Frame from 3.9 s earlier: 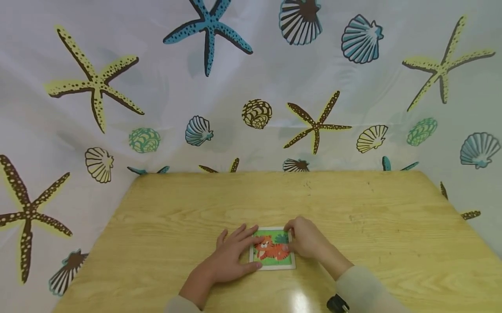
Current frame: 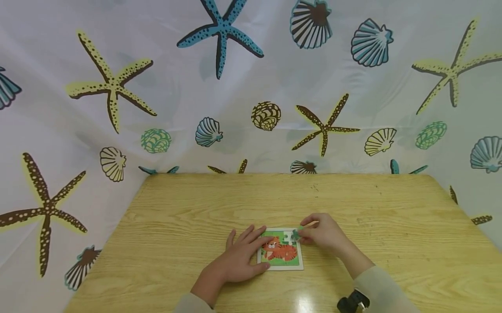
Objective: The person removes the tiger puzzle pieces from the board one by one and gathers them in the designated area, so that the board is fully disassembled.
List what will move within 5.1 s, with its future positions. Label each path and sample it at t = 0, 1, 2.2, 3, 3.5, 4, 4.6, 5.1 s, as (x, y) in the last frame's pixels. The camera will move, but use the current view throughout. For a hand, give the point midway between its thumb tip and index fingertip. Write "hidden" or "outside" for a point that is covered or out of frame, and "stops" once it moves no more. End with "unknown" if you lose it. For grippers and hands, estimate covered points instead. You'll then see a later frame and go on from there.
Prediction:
green and teal leaf puzzle piece: (297, 234) (309, 234) (309, 234) (309, 233) hidden hidden hidden hidden
right hand: (281, 221) (293, 223) (294, 227) (294, 225) (284, 229) (276, 234) stops

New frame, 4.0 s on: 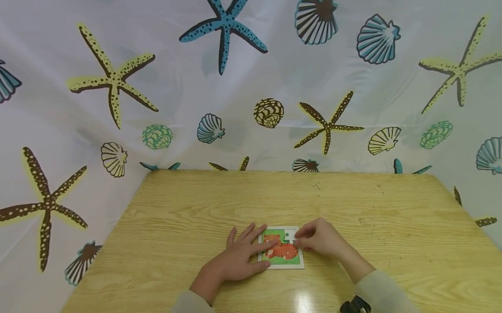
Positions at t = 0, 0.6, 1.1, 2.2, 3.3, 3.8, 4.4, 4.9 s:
orange puzzle piece with teal edge: (291, 247) (291, 247) (291, 246) (292, 244) (308, 236) (317, 232) (323, 231) (326, 232)
right hand: (277, 232) (277, 236) (278, 235) (279, 230) (292, 223) (301, 220) (307, 219) (309, 221)

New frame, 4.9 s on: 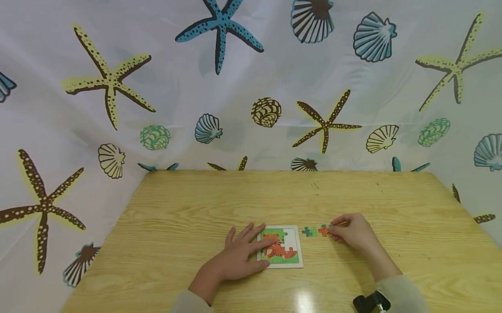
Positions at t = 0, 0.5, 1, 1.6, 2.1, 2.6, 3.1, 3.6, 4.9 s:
right hand: (308, 220) (309, 220) (309, 220) (305, 217) (298, 220) (288, 228) (280, 234) (278, 240) (279, 244)

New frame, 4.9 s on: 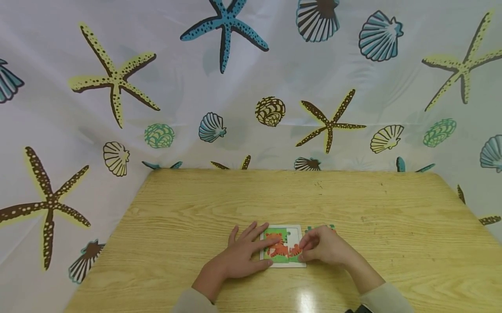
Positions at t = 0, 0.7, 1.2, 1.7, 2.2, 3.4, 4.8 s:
orange and green corner puzzle piece: (296, 253) (304, 247) (309, 245) (315, 242) (321, 242) (337, 238) (346, 231)
right hand: (282, 244) (287, 236) (292, 236) (295, 230) (301, 229) (315, 226) (323, 220)

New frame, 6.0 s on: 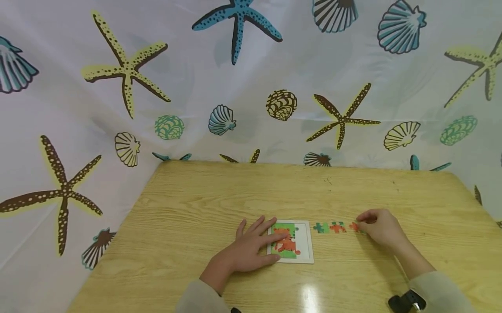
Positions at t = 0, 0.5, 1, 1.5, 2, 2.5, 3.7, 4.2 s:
right hand: (332, 216) (331, 215) (328, 215) (320, 215) (309, 218) (291, 219) (278, 222) (279, 221)

